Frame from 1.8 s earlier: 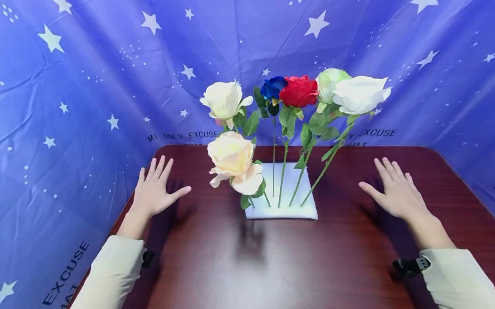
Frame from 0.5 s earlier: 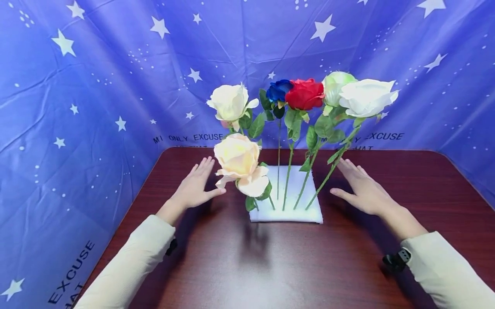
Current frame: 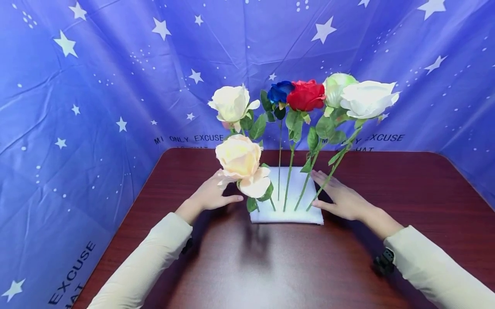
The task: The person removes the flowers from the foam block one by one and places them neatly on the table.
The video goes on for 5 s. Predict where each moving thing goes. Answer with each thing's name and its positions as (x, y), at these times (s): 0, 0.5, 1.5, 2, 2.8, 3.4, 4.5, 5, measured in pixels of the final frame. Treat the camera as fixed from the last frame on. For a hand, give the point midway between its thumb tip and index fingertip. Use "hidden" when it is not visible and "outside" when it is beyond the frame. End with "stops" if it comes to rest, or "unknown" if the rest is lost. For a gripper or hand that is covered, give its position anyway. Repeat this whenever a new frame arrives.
white foam block: (285, 196) (286, 196) (286, 195) (286, 195) (304, 193) (325, 193) (347, 187) (350, 187)
peach rose: (244, 173) (244, 173) (242, 177) (245, 178) (276, 171) (316, 164) (356, 159) (369, 159)
pink tulip: hidden hidden hidden hidden (255, 123) (287, 128) (317, 128) (321, 128)
left hand: (245, 188) (257, 196) (257, 200) (258, 200) (281, 195) (302, 189) (325, 184) (330, 183)
right hand: (316, 189) (307, 198) (304, 202) (304, 201) (322, 197) (346, 198) (367, 197) (371, 189)

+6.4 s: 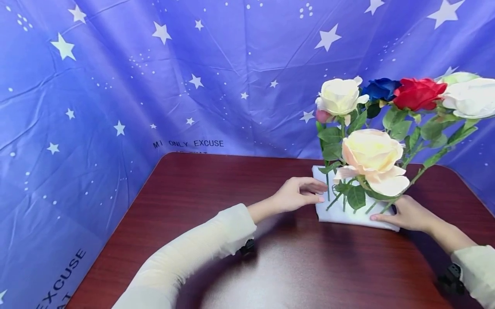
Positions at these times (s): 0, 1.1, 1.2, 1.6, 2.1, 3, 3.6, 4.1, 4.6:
peach rose: (368, 172) (361, 179) (360, 178) (364, 179) (374, 180) (353, 169) (362, 176) (351, 165) (332, 157)
left hand: (331, 195) (342, 200) (343, 200) (344, 199) (346, 201) (341, 196) (344, 197) (342, 193) (335, 187)

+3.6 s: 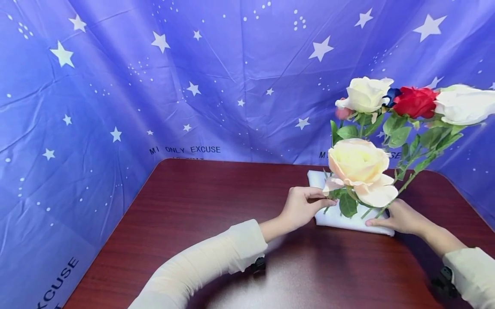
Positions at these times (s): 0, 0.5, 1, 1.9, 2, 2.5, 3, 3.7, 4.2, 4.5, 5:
peach rose: (356, 180) (345, 170) (327, 162) (333, 148) (329, 147) (302, 151) (276, 154) (246, 161) (227, 165) (214, 162) (203, 167)
left hand: (339, 201) (337, 197) (331, 191) (331, 191) (328, 191) (302, 189) (279, 186) (251, 188) (229, 188) (217, 187) (202, 190)

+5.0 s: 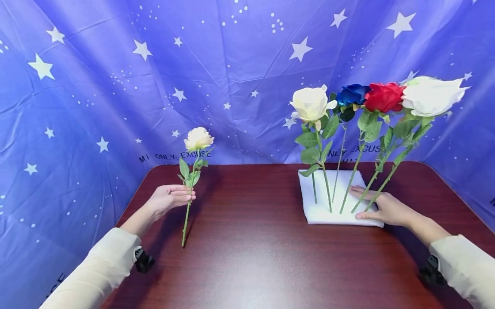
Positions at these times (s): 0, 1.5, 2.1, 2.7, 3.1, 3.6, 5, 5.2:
peach rose: (193, 172) (180, 188) (179, 189) stops
left hand: (194, 195) (177, 207) (176, 206) (175, 206) (175, 206) (174, 206) (215, 183) (230, 181)

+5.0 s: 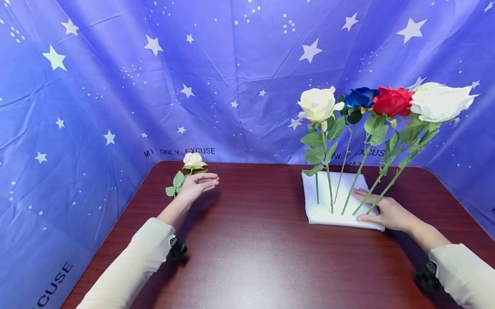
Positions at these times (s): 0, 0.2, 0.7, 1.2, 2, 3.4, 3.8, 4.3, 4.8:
pink tulip: hidden hidden hidden hidden hidden (280, 154) (279, 160) (274, 164) (262, 169)
left hand: (219, 180) (234, 179) (275, 183) (300, 181) (319, 182) (292, 174) (288, 180) (281, 184) (268, 190)

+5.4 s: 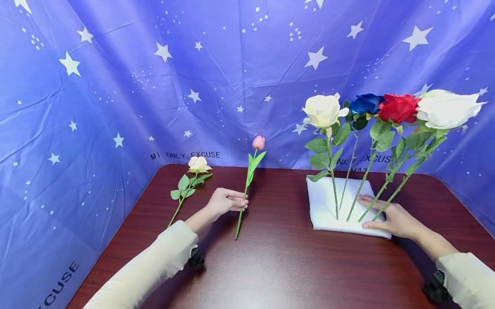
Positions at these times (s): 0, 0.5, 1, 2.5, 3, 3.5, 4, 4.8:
pink tulip: (249, 181) (227, 190) (210, 196) stops
left hand: (250, 200) (227, 205) (212, 206) (202, 201) (234, 189) (281, 186) (318, 189) (342, 189)

